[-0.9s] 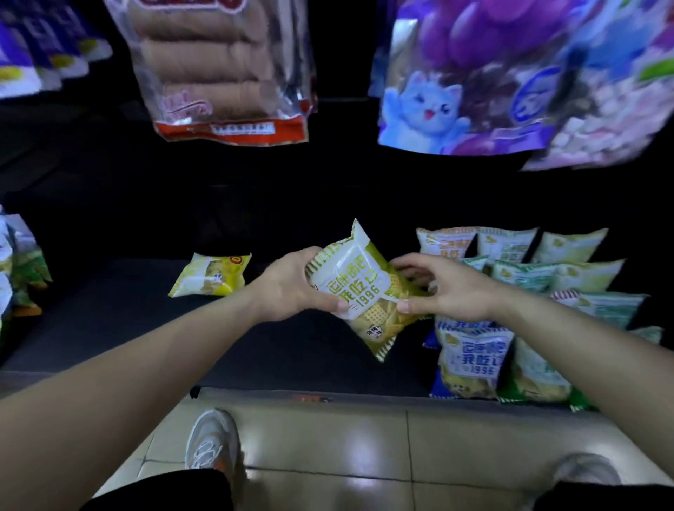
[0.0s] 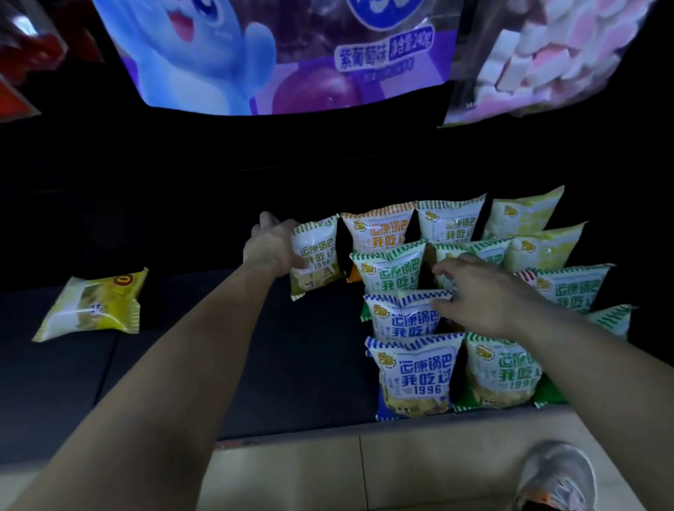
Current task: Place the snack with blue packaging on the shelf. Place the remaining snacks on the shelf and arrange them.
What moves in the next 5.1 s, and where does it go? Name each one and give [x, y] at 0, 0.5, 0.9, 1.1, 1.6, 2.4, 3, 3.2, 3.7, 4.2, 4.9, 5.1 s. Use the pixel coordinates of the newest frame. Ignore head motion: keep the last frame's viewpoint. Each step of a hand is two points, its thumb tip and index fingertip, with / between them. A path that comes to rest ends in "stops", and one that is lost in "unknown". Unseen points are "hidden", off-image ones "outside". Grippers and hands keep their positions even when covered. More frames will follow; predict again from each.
olive-green and white snack bag: [315, 256] [314, 249] [313, 252] [311, 251] [304, 244] stops
yellow and white snack bag: [95, 306] [95, 306] [95, 306] [95, 306] [95, 306] [85, 306] [112, 334] [125, 351] [151, 380] [279, 333] [317, 297] [317, 295]
left hand: [305, 265]/[293, 222] [296, 254]/[295, 215] [295, 256]/[295, 218] [292, 256]/[276, 212] [60, 374]/[57, 331] outside [12, 379]/outside [7, 385]/outside outside/[66, 396] [257, 390]/[224, 310] [304, 316]/[299, 262] [305, 311]/[299, 259]
right hand: [426, 299]/[433, 261] [403, 302]/[405, 263] [396, 302]/[398, 265] [384, 304]/[386, 265] [214, 353]/[219, 305] [77, 327]/[83, 293] [93, 362]/[131, 311] [108, 388]/[134, 325] outside/[150, 352] [373, 385]/[391, 308] [398, 345]/[411, 299] [394, 346]/[408, 301]

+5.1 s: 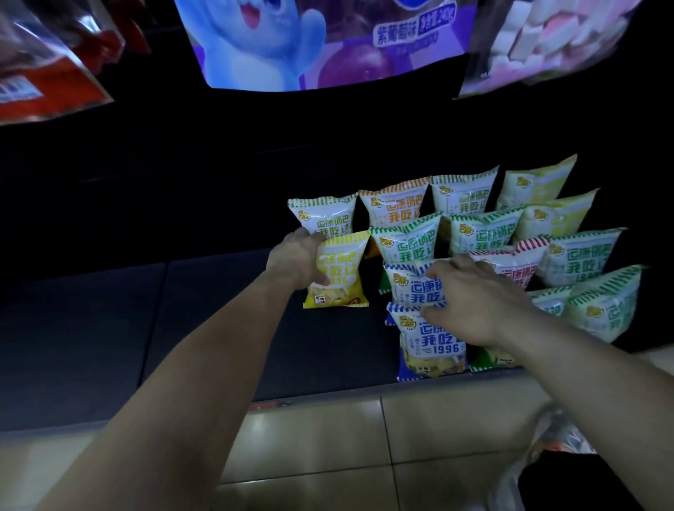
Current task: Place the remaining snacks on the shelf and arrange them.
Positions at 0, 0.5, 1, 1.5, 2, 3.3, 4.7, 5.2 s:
left hand: [329, 284]/[320, 236] [339, 278]/[325, 235] [337, 275]/[323, 223] [353, 285]/[333, 231] [447, 374]/[418, 295] [529, 339]/[520, 290] [529, 339]/[523, 288] [538, 345]/[526, 279]
right hand: [416, 306]/[427, 267] [420, 312]/[431, 275] [412, 309]/[425, 269] [453, 306]/[465, 258] [637, 399]/[641, 330] [594, 326]/[593, 283] [597, 320]/[592, 277] [587, 315]/[597, 264]

